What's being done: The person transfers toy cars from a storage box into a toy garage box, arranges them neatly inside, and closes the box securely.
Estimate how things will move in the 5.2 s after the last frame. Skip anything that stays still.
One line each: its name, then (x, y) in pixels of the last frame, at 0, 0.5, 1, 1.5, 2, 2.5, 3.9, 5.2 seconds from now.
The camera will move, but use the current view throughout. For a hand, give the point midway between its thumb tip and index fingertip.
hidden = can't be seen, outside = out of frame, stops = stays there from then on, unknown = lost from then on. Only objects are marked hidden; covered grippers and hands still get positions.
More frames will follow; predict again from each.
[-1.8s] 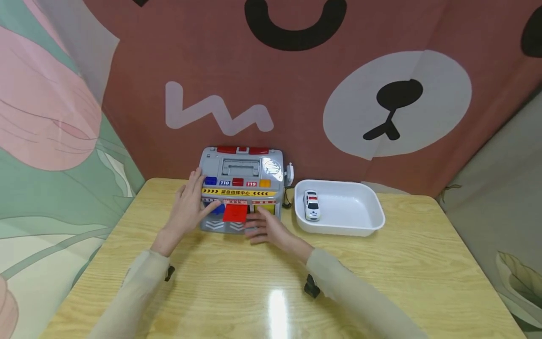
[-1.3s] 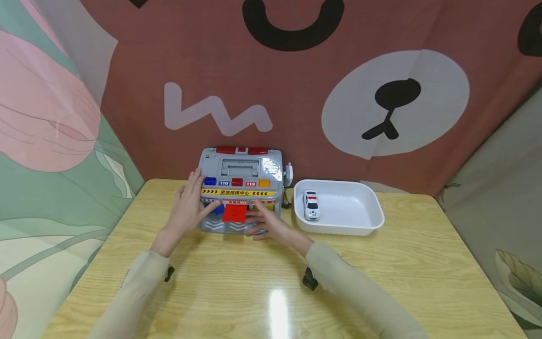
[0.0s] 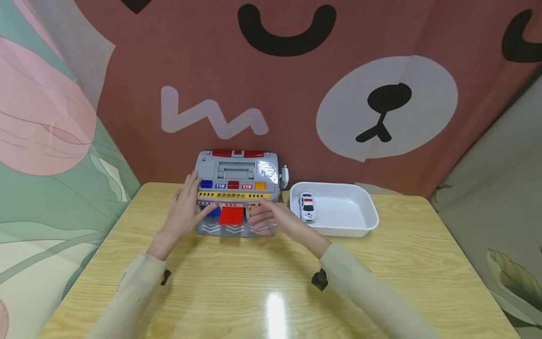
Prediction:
right hand: (256, 207) (240, 196) (229, 191) (225, 195) (229, 193) (231, 192) (222, 193) (258, 189)

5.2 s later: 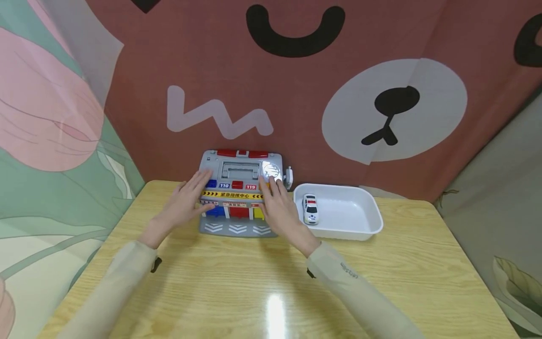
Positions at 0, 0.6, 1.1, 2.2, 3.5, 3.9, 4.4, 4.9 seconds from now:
right hand: (262, 190) (262, 190) (261, 190) (262, 191) (286, 187) (311, 193) (321, 212) (318, 215)

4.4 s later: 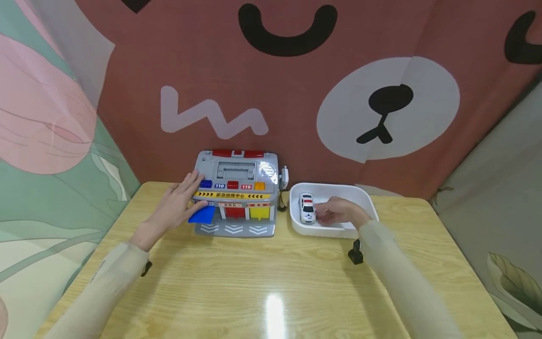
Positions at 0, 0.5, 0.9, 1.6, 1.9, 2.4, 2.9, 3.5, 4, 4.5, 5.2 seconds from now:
white toy police car: (307, 208) (305, 208) (307, 207) (317, 208) (316, 206) (302, 217) (280, 241) (248, 239) (227, 238) (212, 232) (204, 230)
right hand: (316, 211) (314, 214) (318, 212) (326, 213) (325, 213) (313, 225) (290, 248) (256, 249) (234, 248) (220, 242) (214, 236)

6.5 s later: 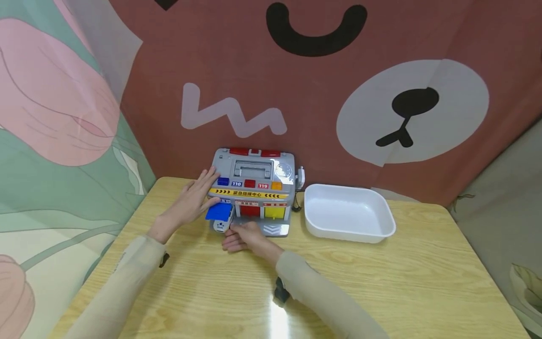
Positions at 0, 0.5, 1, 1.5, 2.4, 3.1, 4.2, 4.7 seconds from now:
right hand: (229, 231) (230, 229) (232, 220) (234, 209) (253, 212) (271, 192) stops

